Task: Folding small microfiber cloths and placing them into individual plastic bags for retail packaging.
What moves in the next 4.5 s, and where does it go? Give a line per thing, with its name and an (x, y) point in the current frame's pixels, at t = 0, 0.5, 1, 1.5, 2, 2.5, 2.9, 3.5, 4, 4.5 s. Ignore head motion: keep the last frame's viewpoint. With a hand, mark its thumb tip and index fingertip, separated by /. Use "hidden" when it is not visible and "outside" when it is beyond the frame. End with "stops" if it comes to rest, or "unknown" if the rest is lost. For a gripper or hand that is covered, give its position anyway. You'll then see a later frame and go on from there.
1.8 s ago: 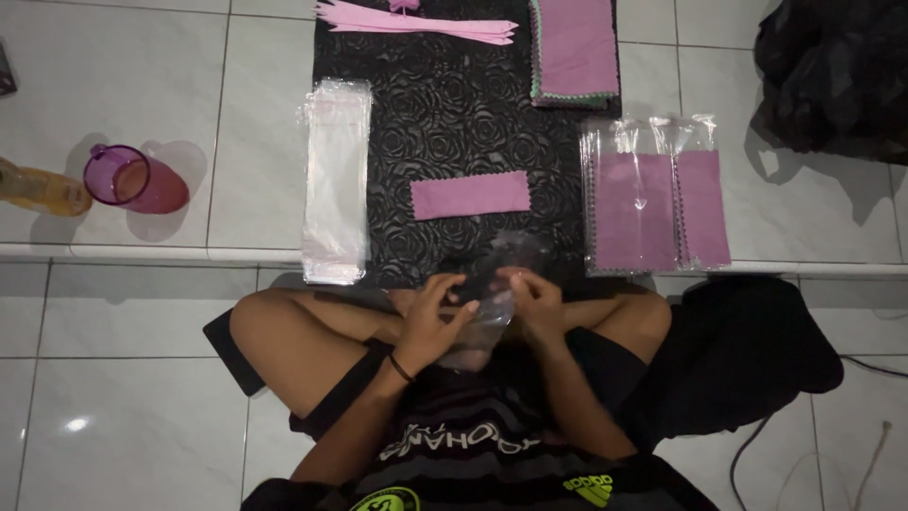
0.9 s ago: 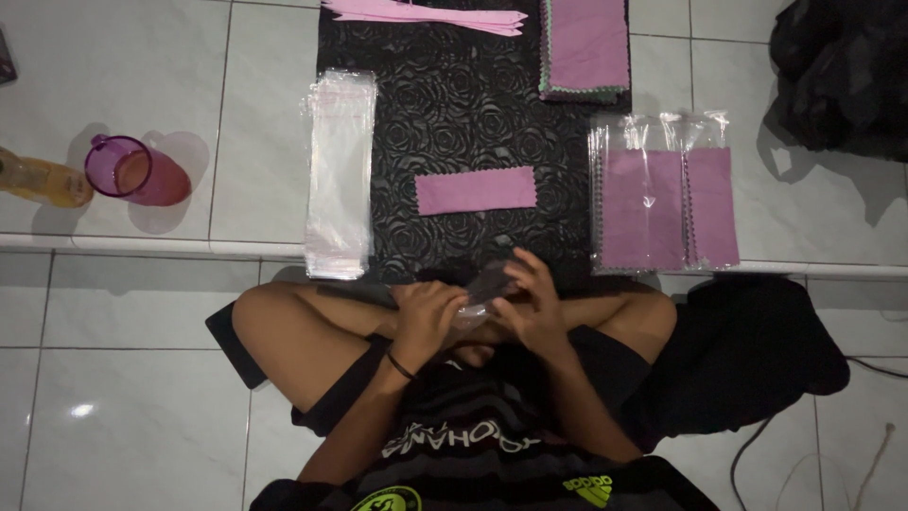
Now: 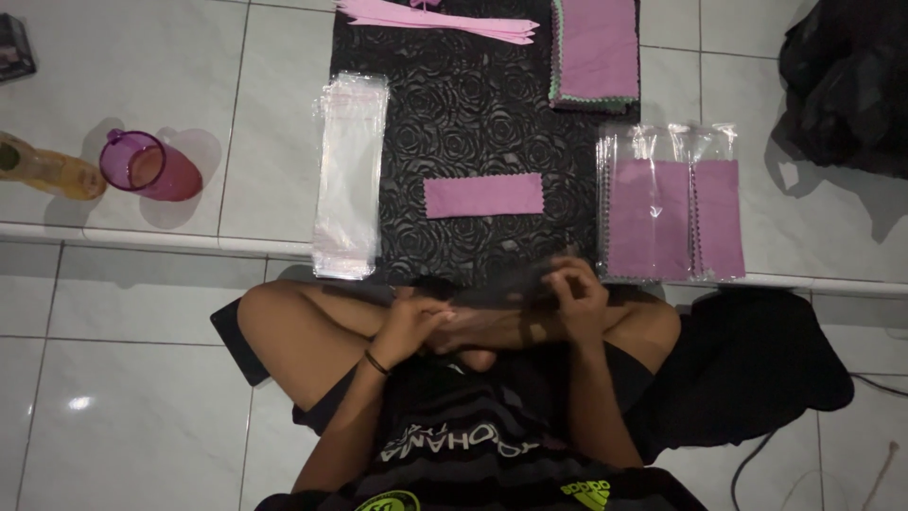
clear plastic bag: (504, 285) (501, 277) (486, 287) (434, 318) (439, 300) (442, 286) (441, 295) (424, 273) (411, 277) (405, 272)
pink microfiber cloth: (484, 196) (484, 196) (484, 196) (484, 196) (484, 196) (484, 196) (484, 196) (484, 196) (474, 215) (505, 228)
left hand: (449, 321)/(449, 312) (434, 308)/(431, 286) (438, 289)/(418, 262) (485, 328)/(483, 273) (473, 302)/(472, 261) (466, 293)/(470, 256) (470, 302)/(471, 263) (444, 283)/(432, 257) (439, 290)/(416, 251) (431, 286)/(406, 242)
right hand: (552, 275)/(551, 282) (560, 272)/(560, 278) (534, 284)/(540, 284) (480, 303)/(487, 294) (490, 292)/(492, 287) (490, 280)/(489, 275) (489, 285)/(494, 280) (491, 230)/(492, 212) (481, 213)/(488, 188) (512, 222)/(514, 203)

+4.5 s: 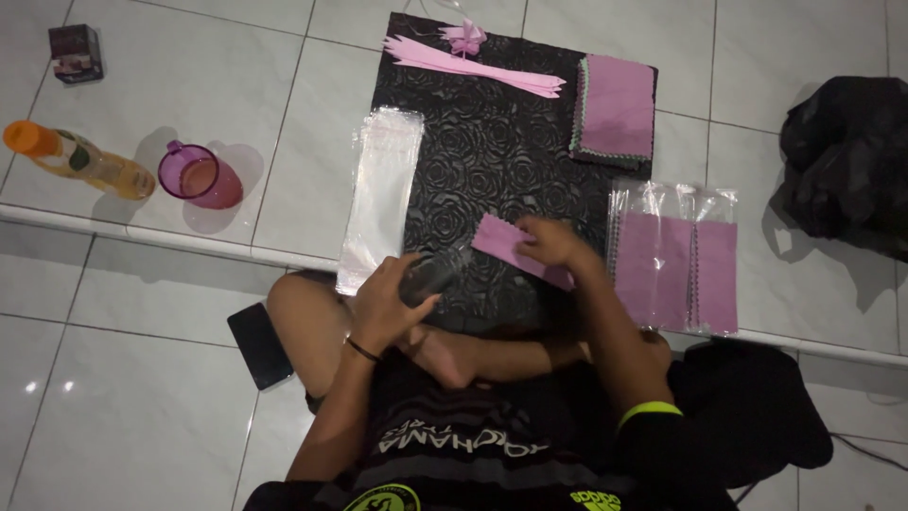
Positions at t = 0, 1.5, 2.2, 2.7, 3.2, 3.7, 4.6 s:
clear plastic bag: (414, 287) (431, 281) (434, 283) (440, 288) (440, 287) (447, 290) (479, 300)
pink microfiber cloth: (525, 253) (540, 255) (558, 255) (545, 266) (536, 273) (535, 280) (595, 286)
left hand: (438, 303)/(419, 258) (441, 304)/(435, 259) (447, 305)/(450, 262) (454, 305)/(458, 261) (465, 283)/(460, 260) (470, 287)/(467, 272) (491, 307)/(496, 290)
right hand: (519, 249)/(521, 230) (499, 262)/(492, 256) (500, 268)/(491, 264) (482, 283)/(479, 275) (488, 294)/(500, 260) (506, 281)/(505, 278) (565, 273)/(581, 258)

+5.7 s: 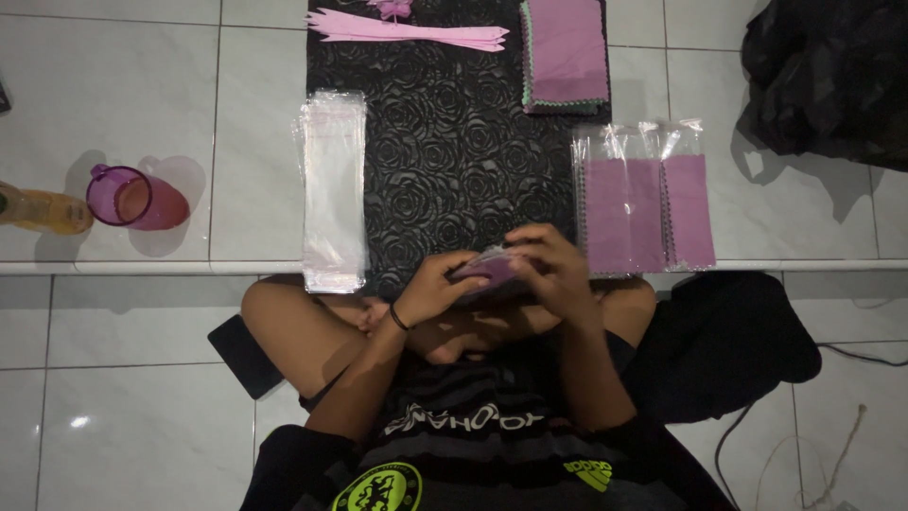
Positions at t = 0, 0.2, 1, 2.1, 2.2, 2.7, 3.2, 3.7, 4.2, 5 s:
clear plastic bag: (468, 278) (470, 277) (480, 278) (521, 229) (558, 222) (697, 187) (691, 197) stops
pink microfiber cloth: (494, 271) (483, 273) (480, 278) (524, 243) (561, 236) (699, 200) (693, 212) stops
left hand: (483, 282)/(486, 262) (481, 283)/(484, 263) (488, 302)/(489, 270) (512, 260)/(504, 233) (506, 251)/(491, 209) (440, 220)/(433, 216) (438, 214)/(434, 216) (436, 218)/(430, 209) (448, 220)/(435, 196) (449, 219)/(436, 199)
right hand: (509, 262)/(508, 255) (500, 270)/(497, 260) (506, 282)/(503, 268) (542, 267)/(549, 255) (577, 255)/(588, 248) (712, 215)/(715, 201) (696, 215)/(705, 201) (627, 184)/(640, 172) (521, 114)/(548, 83) (519, 124)/(537, 100)

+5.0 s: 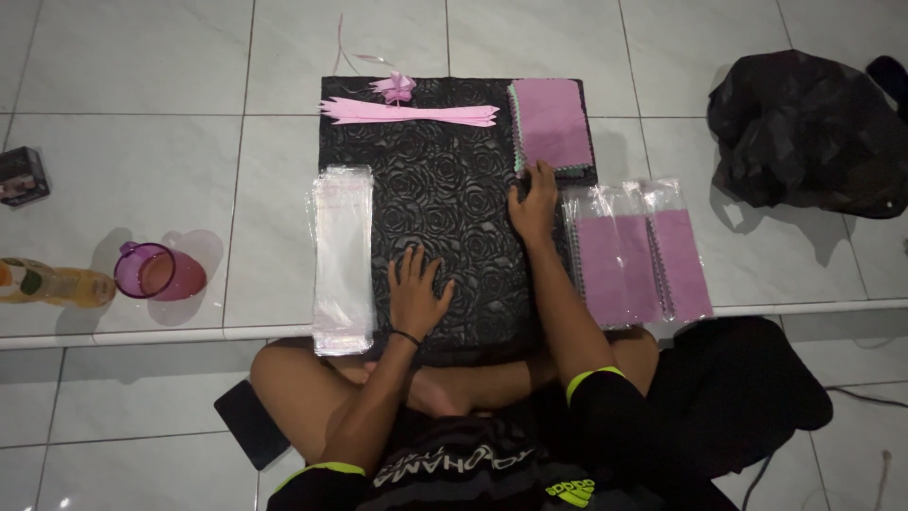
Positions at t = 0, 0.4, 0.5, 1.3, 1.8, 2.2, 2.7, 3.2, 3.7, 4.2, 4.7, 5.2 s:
pink microfiber cloth with gray back: (552, 124) (552, 124) (552, 124) (552, 125) (494, 179) (474, 238) (480, 235) (484, 233) (482, 235) (472, 237) (470, 252) (468, 252)
left hand: (452, 280)/(438, 261) (452, 279)/(438, 261) (452, 280)/(438, 261) (451, 277)/(438, 260) (452, 276)/(438, 258) (448, 282)/(423, 249) (444, 276)/(441, 267) (441, 271)/(436, 274) (457, 283)/(442, 263) (437, 269)/(435, 269) (429, 268)/(428, 266) (428, 270)/(430, 263)
right hand: (512, 188)/(527, 166) (509, 187)/(526, 159) (507, 191)/(528, 160) (507, 173)/(531, 144) (515, 162)/(501, 152) (520, 196)/(510, 185) (479, 269)/(485, 252) (478, 271)/(485, 255) (486, 260)/(489, 257) (491, 266)/(490, 251) (505, 257)/(505, 240) (506, 248)/(516, 241)

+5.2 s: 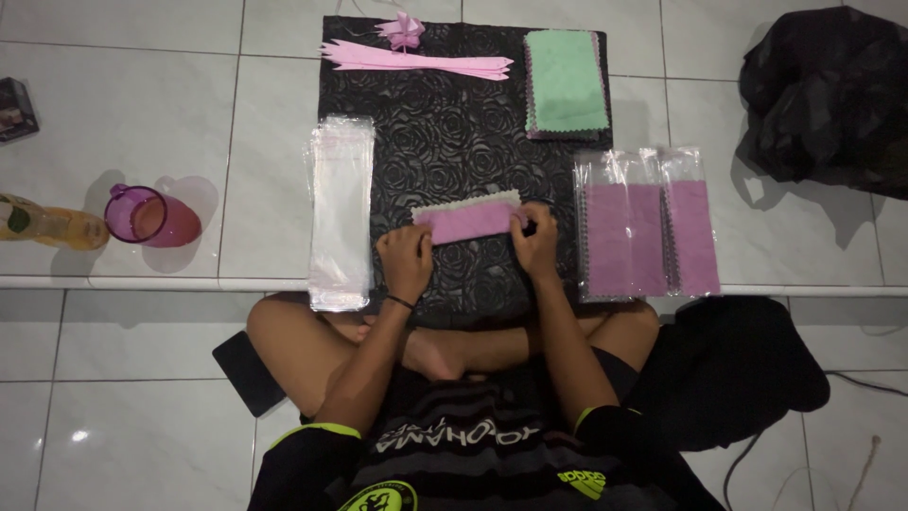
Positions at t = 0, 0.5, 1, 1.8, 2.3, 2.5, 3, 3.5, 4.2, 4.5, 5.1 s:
left hand: (427, 237)/(429, 229) (431, 233)/(427, 217) (434, 236)/(425, 218) (439, 235)/(421, 213) (443, 249)/(432, 218) (438, 245)/(429, 217) (432, 241)/(425, 215) (543, 236)/(532, 208) (519, 242)/(495, 202) (488, 242)/(462, 207) (451, 240)/(427, 212)
right hand: (509, 218)/(520, 210) (511, 214)/(509, 214) (504, 222)/(506, 201) (499, 225)/(510, 191) (408, 253)/(421, 212) (420, 253)/(432, 217) (511, 212)/(508, 199) (510, 229)/(513, 199) (517, 221)/(517, 198) stops

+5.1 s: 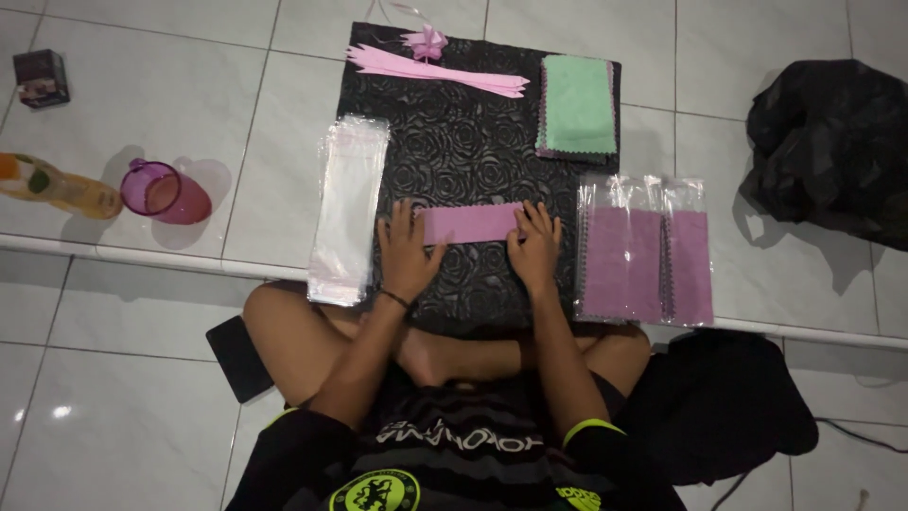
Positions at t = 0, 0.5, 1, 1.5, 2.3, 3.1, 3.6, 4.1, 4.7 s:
clear plastic bag: (349, 210) (349, 210) (347, 206) (390, 203) (476, 225) (479, 224) (480, 225) (485, 227) (491, 235)
left hand: (444, 243)/(423, 213) (361, 191)/(360, 187) (361, 189)/(363, 188) (399, 188)/(399, 192) (485, 246)/(491, 239) (472, 238)/(465, 216) (481, 246)/(468, 214) (472, 239)/(470, 212) (462, 231)/(462, 236)
right hand: (513, 233)/(515, 210) (514, 231)/(516, 209) (515, 229)/(516, 209) (513, 228)/(514, 207) (499, 232)/(511, 219) (511, 226)/(516, 225) (538, 220)/(519, 232) (546, 223)/(540, 213) (542, 226)/(545, 223)

